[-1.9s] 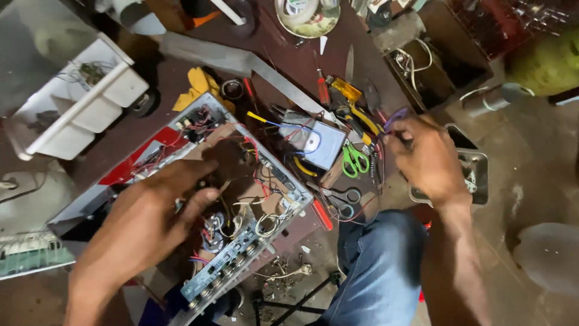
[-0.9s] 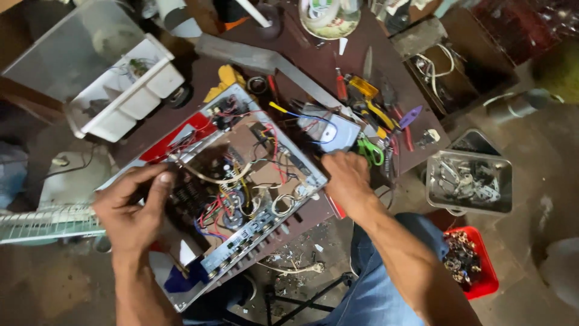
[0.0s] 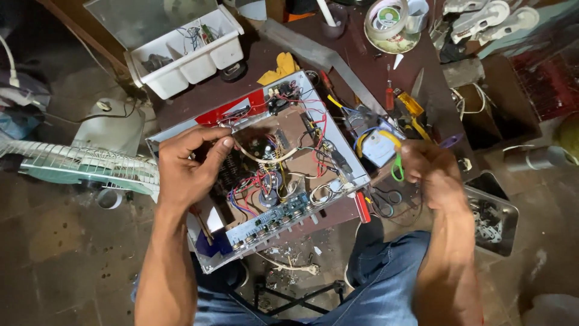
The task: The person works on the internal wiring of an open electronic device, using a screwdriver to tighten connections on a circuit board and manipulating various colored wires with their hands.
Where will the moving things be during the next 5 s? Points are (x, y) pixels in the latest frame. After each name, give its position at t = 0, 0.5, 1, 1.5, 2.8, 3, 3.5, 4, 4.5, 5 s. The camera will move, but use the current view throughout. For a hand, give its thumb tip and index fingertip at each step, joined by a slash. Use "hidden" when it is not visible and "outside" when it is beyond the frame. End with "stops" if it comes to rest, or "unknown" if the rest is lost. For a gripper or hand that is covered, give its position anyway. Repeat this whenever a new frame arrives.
yellow-handled pliers: (385, 132) (411, 130) (370, 220) (380, 170) (322, 137) stops
blue wire with yellow tip: (351, 112) (374, 119) (347, 158) (340, 155) hidden hidden hidden hidden hidden hidden
left hand: (232, 136)/(234, 132) (284, 201)/(292, 180) (343, 235)/(356, 230) (269, 196)/(281, 203) (174, 141)/(178, 144) (175, 142)/(180, 144) (180, 143)/(184, 146) (187, 145)/(192, 147) (192, 149)/(196, 153) (197, 150)/(199, 154)
right hand: (397, 151)/(406, 170) (446, 175)/(433, 173) (381, 249)/(363, 234) (392, 176)/(379, 152) (333, 127)/(342, 126) (333, 125)/(339, 123) (328, 122)/(336, 119) (325, 128)/(334, 120) (328, 129)/(334, 118) (320, 127)/(328, 118)

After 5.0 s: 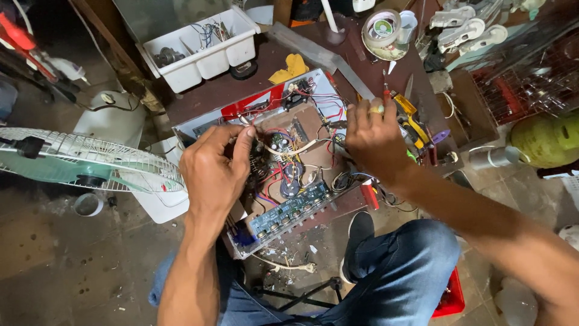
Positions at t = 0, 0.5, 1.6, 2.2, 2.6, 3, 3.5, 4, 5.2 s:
yellow-handled pliers: (345, 124) (341, 120) (342, 122) (342, 125) (342, 123) (341, 123) (333, 125) hidden (343, 122)
right hand: (346, 116)/(354, 109) (347, 108)/(352, 107) (351, 109)/(358, 110) (354, 110)/(362, 114) (351, 112)/(359, 111) (353, 121)/(359, 116) (352, 130)/(355, 138) (345, 122)/(346, 129) (359, 113)/(371, 127)

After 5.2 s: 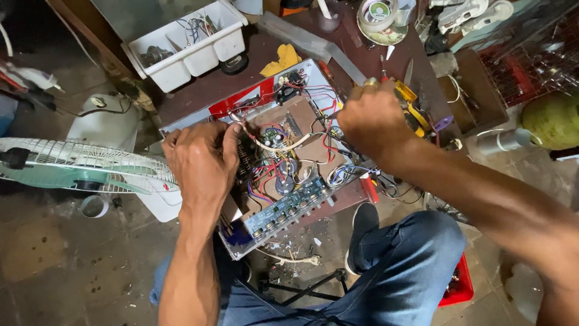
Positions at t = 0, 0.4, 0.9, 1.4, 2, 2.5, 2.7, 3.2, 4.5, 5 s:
right hand: (353, 106)/(366, 120) (342, 103)/(357, 114) (347, 119)/(358, 126) (337, 114)/(342, 116) (352, 115)/(349, 125) (354, 121)/(360, 113) (352, 122)/(357, 110) (353, 124)/(360, 114) (347, 119)/(356, 112) (344, 130)/(355, 122)

